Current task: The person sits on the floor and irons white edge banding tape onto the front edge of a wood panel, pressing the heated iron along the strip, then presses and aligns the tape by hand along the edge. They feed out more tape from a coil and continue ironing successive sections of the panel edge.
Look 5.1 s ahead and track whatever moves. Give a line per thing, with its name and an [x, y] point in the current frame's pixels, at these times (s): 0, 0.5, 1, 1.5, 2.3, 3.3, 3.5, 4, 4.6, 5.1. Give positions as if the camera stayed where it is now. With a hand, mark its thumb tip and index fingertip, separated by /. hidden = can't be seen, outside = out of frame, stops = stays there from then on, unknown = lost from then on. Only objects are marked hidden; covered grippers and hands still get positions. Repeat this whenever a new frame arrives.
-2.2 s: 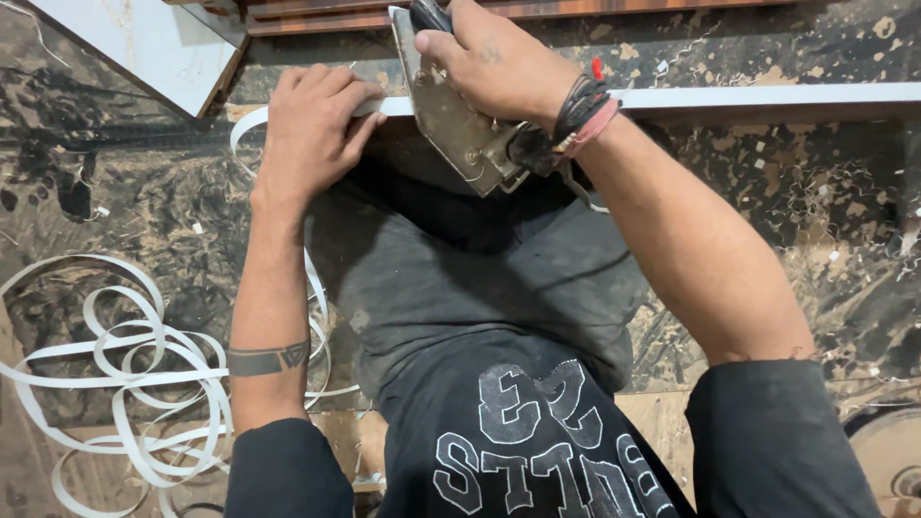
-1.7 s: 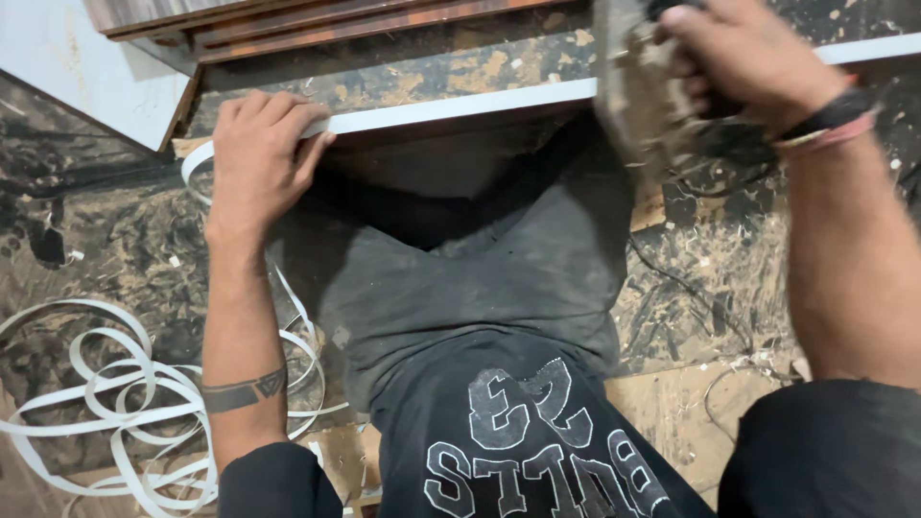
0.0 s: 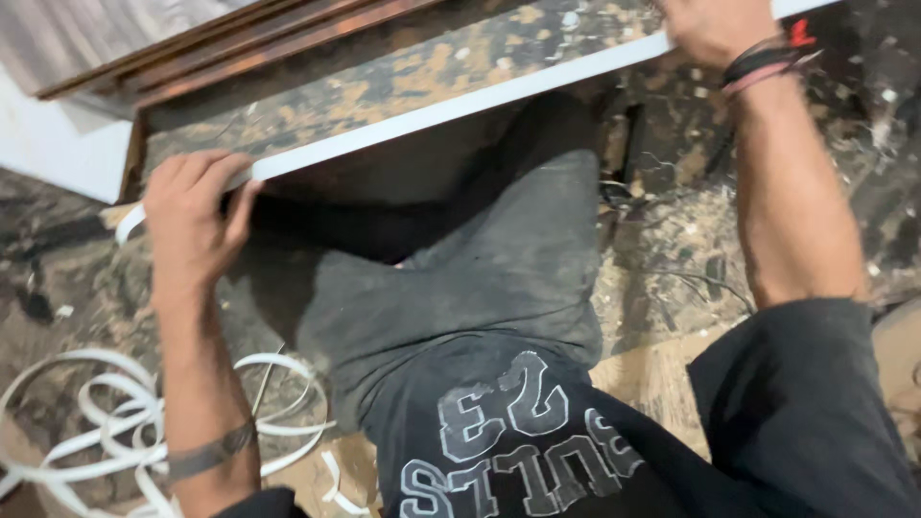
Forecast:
long white edge banding tape: [345, 142] [282, 163] [328, 150] [340, 149] [341, 149] [339, 150] [325, 154] [307, 147] [405, 109] [395, 118]
long red-brown striped wood panel: [482, 112] [488, 112] [475, 118] [490, 115] [511, 110] [485, 118] [510, 107] [540, 86] [622, 60] [612, 65]
left hand: [258, 183]/[244, 167] [267, 181]/[251, 161] [267, 183]/[252, 164] [267, 185]/[256, 164] [269, 188]/[258, 162] [268, 187]/[258, 166] [268, 186]/[260, 168] [273, 181]/[256, 147] [359, 143]/[351, 111] [376, 151]/[368, 126]
right hand: [612, 8]/[628, 14] [218, 111]/[224, 72] outside [663, 9]/outside [562, 29]/[554, 35] [617, 93]/[617, 5] [409, 174]/[380, 82] [385, 123]/[367, 105] [549, 93]/[562, 56] [501, 112]/[516, 73]

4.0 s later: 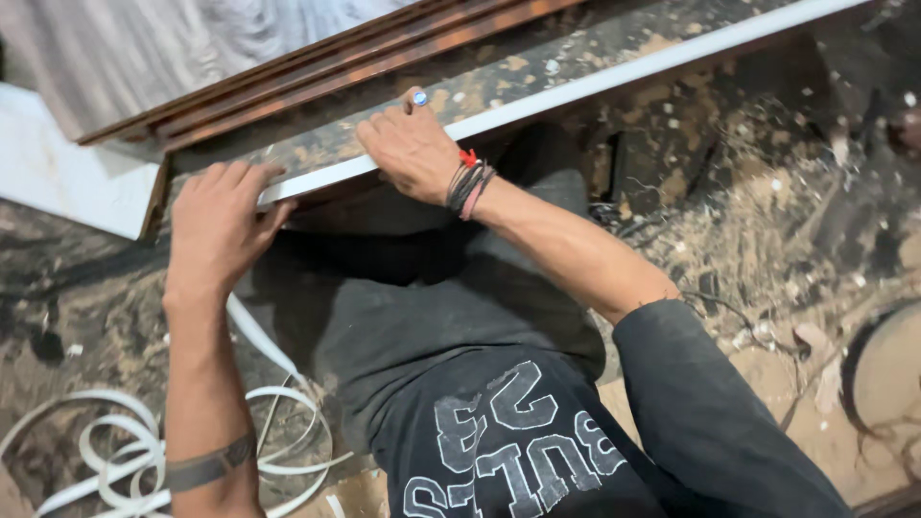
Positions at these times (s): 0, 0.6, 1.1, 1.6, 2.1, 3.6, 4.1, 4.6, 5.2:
long white edge banding tape: [324, 177] [419, 138] [413, 144] [410, 157] [396, 164] [408, 153] [409, 209] [417, 216] [405, 157]
long red-brown striped wood panel: [532, 117] [587, 96] [569, 104] [557, 113] [545, 117] [506, 127] [524, 126] stops
left hand: [293, 207]/[279, 176] [373, 169]/[367, 140] [388, 176]/[380, 155] [376, 180]/[368, 160] [378, 176]/[373, 166] [371, 161]/[381, 173] [390, 174]/[391, 173] [400, 175]/[388, 153] [370, 173]/[369, 152]
right hand: [394, 155]/[378, 139] [540, 125]/[550, 92] [499, 141]/[511, 107] [460, 152]/[456, 122] [396, 166]/[418, 149] [409, 174]/[409, 142] [437, 175]/[447, 173] [436, 180]/[445, 178] [426, 157]/[416, 127]

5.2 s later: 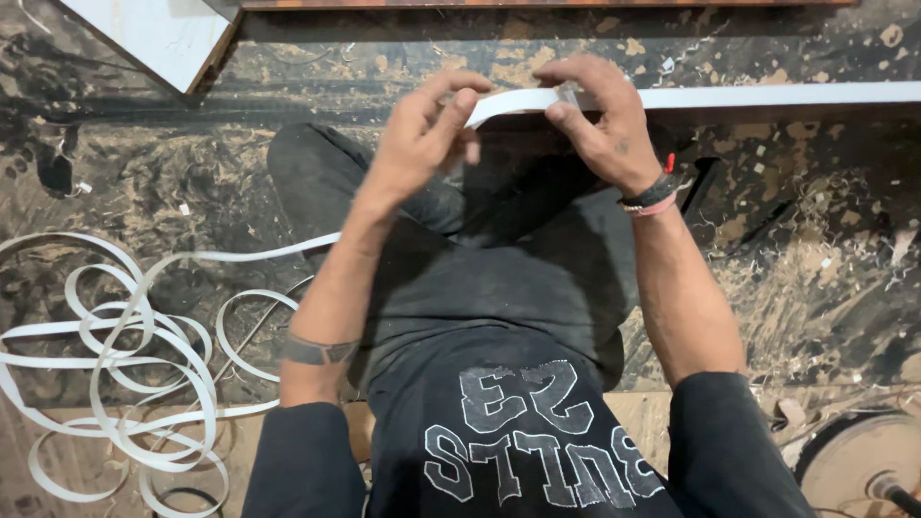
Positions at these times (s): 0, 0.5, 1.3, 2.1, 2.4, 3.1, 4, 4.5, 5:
metal clothes iron with black handle: [695, 184] [695, 184] [695, 184] [695, 184] [703, 202] [666, 231] [351, 148] [409, 61] [456, 85]
long white edge banding tape: [504, 102] [483, 76] [497, 104] [502, 110] [488, 104] [488, 104] [472, 119] [471, 148] [490, 157]
long red-brown striped wood panel: [712, 108] [739, 106] [753, 107] [753, 107] [753, 107] [753, 107] [691, 114] [696, 117] [703, 118]
left hand: [478, 105]/[482, 83] [450, 98]/[451, 73] [460, 110]/[460, 91] [489, 116]/[490, 85] [515, 203]/[525, 189] [633, 321]/[619, 258] [335, 217]/[310, 227] [375, 94]/[356, 102] [373, 121]/[390, 127]
right hand: [544, 109]/[544, 73] [558, 113]/[572, 85] [707, 195]/[736, 198] [689, 221]/[706, 216] [689, 180]/[680, 184] [635, 282]/[636, 244] [533, 131]/[528, 99] [534, 159]/[529, 118] [567, 172]/[576, 150]

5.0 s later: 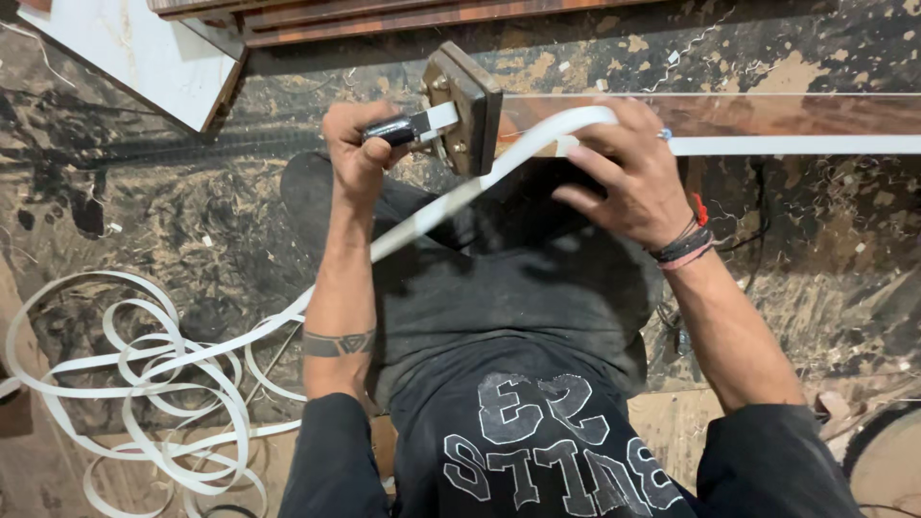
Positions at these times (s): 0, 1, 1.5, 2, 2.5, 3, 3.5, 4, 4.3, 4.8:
metal clothes iron with black handle: [453, 115] [401, 135] [395, 124] [433, 77] [473, 98] [458, 115] [450, 125] stops
long white edge banding tape: [497, 171] [490, 196] [500, 147] [506, 145] [519, 158] stops
long red-brown striped wood panel: [712, 119] [722, 118] [750, 127] [736, 126] [730, 110] [726, 99] [706, 110] [700, 112] stops
left hand: [377, 152]/[395, 152] [325, 171]/[338, 176] [306, 157]/[336, 163] [354, 81]/[377, 112] [395, 72]/[411, 107] [381, 103]/[397, 133] [377, 108]/[391, 140] stops
right hand: [576, 181]/[582, 160] [605, 170]/[603, 141] [637, 127]/[621, 108] [626, 131]/[619, 109] [611, 141]/[630, 120] [597, 136]/[632, 116] [595, 139]/[627, 119] stops

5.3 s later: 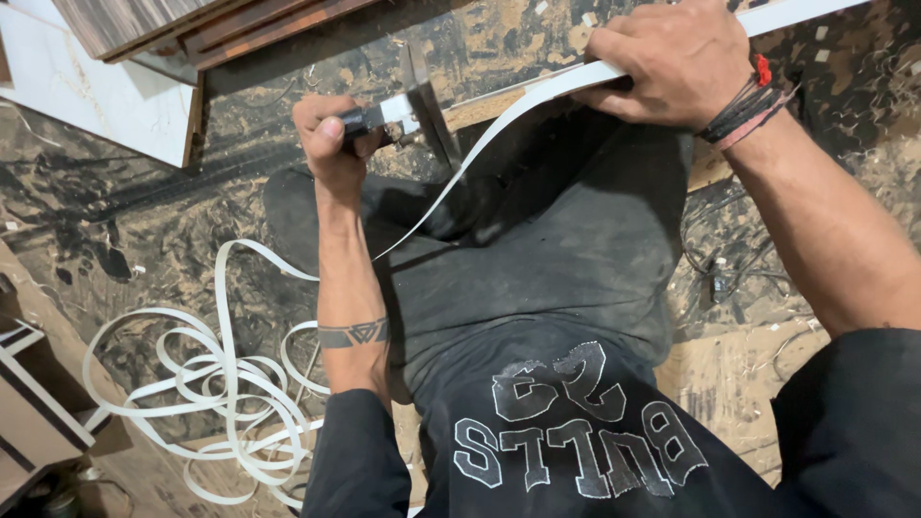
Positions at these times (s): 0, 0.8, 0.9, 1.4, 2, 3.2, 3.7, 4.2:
metal clothes iron with black handle: [417, 115] [372, 81] [371, 79] [353, 90] [353, 90] [353, 90] [354, 81] [334, 87]
long white edge banding tape: [504, 121] [491, 134] [491, 132] [489, 133] [493, 132] [558, 78] [436, 164] [576, 49]
long red-brown striped wood panel: [702, 36] [704, 37] [706, 34] [698, 39] [703, 34] [670, 45] [655, 45] [684, 24]
left hand: [330, 122]/[358, 146] [330, 34]/[358, 64] [332, 29]/[358, 60] [379, 41]/[401, 21] [396, 57]/outside [551, 119]/[542, 56] [531, 79]/[530, 69] [535, 64]/[539, 53]
right hand: [579, 94]/[616, 63] [578, 92]/[621, 59] [578, 93]/[620, 61] [576, 93]/[621, 61] [578, 92]/[626, 60] [552, 162]/[570, 133] [309, 75]/[321, 45] [354, 133]/[329, 90]

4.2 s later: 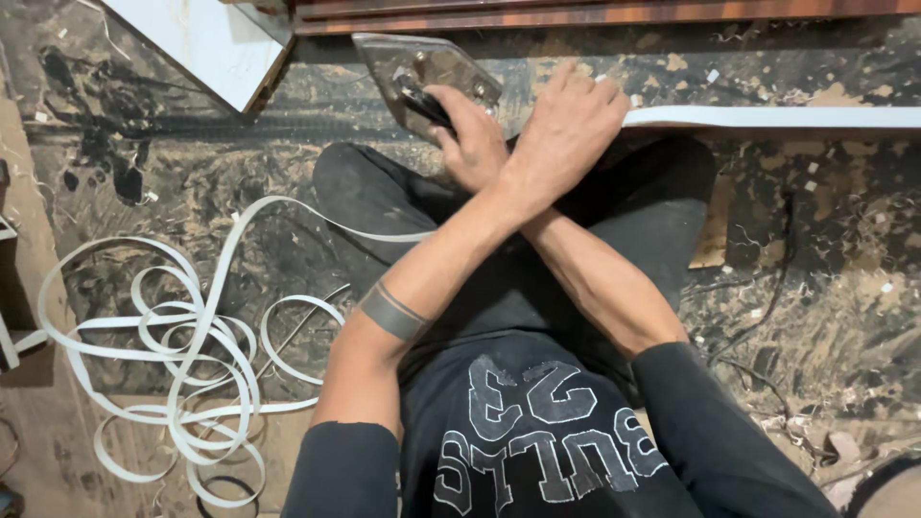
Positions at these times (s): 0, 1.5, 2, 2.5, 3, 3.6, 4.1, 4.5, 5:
metal clothes iron with black handle: [429, 83] [835, 129] [772, 104] [763, 101] [860, 112] [621, 113] [794, 106] [811, 110] [612, 115]
long white edge banding tape: [640, 115] [628, 112] [626, 109] [610, 112] [587, 117] [553, 118] [580, 117] [578, 123] [543, 120]
long red-brown striped wood panel: [734, 119] [914, 130] outside outside [837, 131] [785, 131] [828, 134] [826, 135] [771, 134]
left hand: [603, 118]/[609, 110] [601, 133]/[588, 104] [611, 118]/[599, 95] [577, 126]/[572, 101] [546, 132]/[541, 107] [545, 132]/[538, 102] [541, 129]/[534, 108] [536, 135]/[534, 114] [529, 120]/[517, 109]
right hand: [429, 128]/[424, 84] [898, 90]/[889, 76] [815, 58]/[825, 25] [813, 63]/[825, 31] outside [633, 62]/[652, 19] [845, 53]/[845, 59] [860, 49]/[860, 53] [622, 59]/[641, 44]

